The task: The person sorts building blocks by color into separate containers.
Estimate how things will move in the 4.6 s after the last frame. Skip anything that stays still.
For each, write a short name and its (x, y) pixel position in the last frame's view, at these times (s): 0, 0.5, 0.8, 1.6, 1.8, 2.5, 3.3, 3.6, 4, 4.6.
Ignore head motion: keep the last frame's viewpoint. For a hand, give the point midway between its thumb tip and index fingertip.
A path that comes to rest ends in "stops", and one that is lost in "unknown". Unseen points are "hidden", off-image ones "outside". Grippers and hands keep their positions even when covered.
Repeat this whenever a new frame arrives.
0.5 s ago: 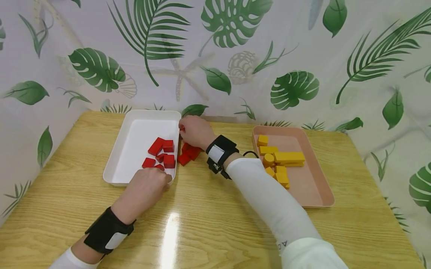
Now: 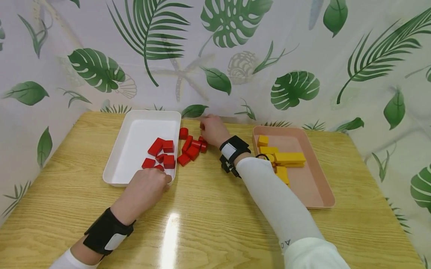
small red block: (202, 126) (203, 124) (185, 124) (163, 142) (156, 147) hidden hidden hidden hidden hidden
small red block: (202, 140) (202, 140) (202, 140) (202, 140) (202, 140) (198, 137) (194, 134) (175, 141) (167, 147) (167, 150)
right hand: (210, 130) (210, 128) (193, 129) (166, 151) (168, 150) (204, 139) (201, 136) (184, 142) (177, 147) (196, 142)

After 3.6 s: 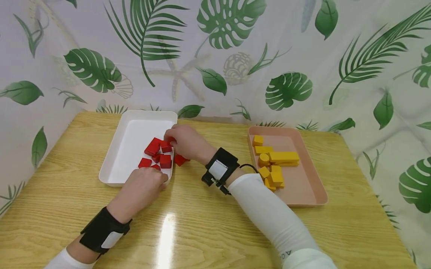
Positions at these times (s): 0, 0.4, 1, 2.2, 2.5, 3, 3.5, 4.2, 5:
small red block: (171, 141) (164, 147) stops
small red block: (201, 147) (201, 147) hidden (201, 141) (181, 147) (164, 152) (166, 151) (164, 150) (166, 154)
right hand: (180, 142) (174, 147) (192, 142) (206, 143) (188, 148) (173, 153) (174, 151) (173, 151) (194, 147)

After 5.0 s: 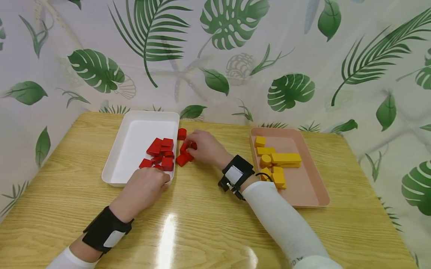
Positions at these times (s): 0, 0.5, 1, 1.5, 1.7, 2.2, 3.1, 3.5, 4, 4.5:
red cube block: (189, 155) (192, 152) (179, 155) (172, 161) (169, 163) (168, 165) (165, 168) stops
red cylinder block: (196, 146) (196, 146) (196, 146) (196, 146) (196, 146) (196, 146) (195, 148) (194, 148) (194, 145) (169, 163)
left hand: (178, 182) (178, 181) (178, 181) (179, 180) (178, 180) (178, 181) (178, 181) (179, 181) (179, 181) (166, 183)
right hand: (196, 148) (199, 154) (186, 156) (177, 162) (173, 164) (167, 165) (188, 146) (201, 148) (200, 147) (176, 163)

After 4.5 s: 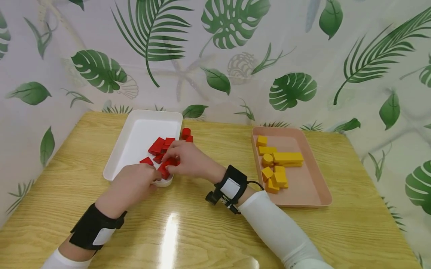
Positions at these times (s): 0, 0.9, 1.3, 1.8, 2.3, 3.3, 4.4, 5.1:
red cylinder block: (171, 162) (164, 177) stops
long red block: (189, 140) (189, 140) (188, 142) (186, 145) (180, 143) (157, 170) stops
red cylinder block: (186, 132) (186, 132) (186, 132) (186, 132) (186, 132) (186, 132) hidden (213, 122)
right hand: (177, 163) (170, 176) (186, 146) (193, 145) (187, 142) (166, 171) (206, 129) (220, 128)

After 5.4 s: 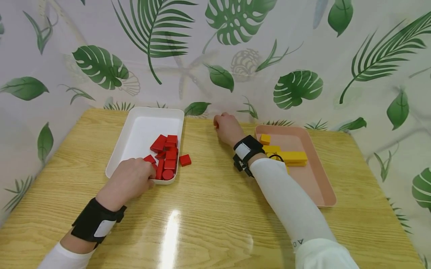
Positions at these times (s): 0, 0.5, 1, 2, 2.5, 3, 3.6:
red cylinder block: (215, 123) (195, 125) (158, 150) (172, 146) hidden hidden hidden
flat red square block: (185, 160) (185, 160) (185, 160) (185, 160) (185, 160) (186, 160) (182, 149)
right hand: (222, 128) (200, 128) (169, 151) (178, 150) (193, 153) (196, 161) (190, 151)

